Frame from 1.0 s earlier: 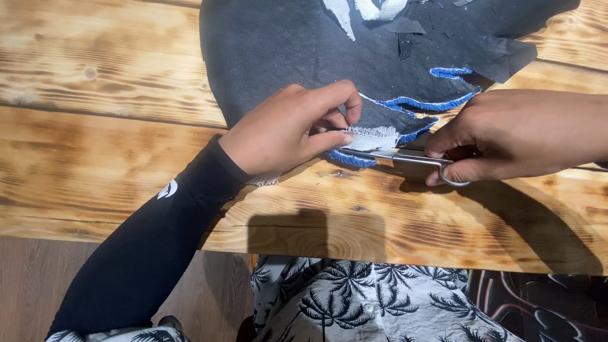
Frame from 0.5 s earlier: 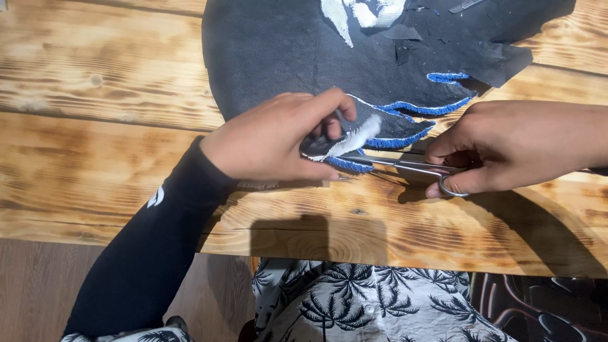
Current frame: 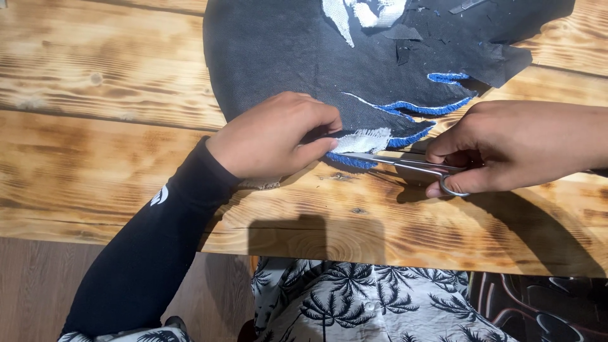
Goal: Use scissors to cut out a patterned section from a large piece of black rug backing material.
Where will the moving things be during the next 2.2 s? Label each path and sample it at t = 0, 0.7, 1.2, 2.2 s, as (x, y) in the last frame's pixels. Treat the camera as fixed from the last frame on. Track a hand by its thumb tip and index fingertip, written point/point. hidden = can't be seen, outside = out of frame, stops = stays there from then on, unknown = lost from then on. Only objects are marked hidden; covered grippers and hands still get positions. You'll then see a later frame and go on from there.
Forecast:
right hand: (434, 204)/(447, 188) (439, 196)/(467, 175) (434, 203)/(425, 180) (428, 198)/(411, 180)

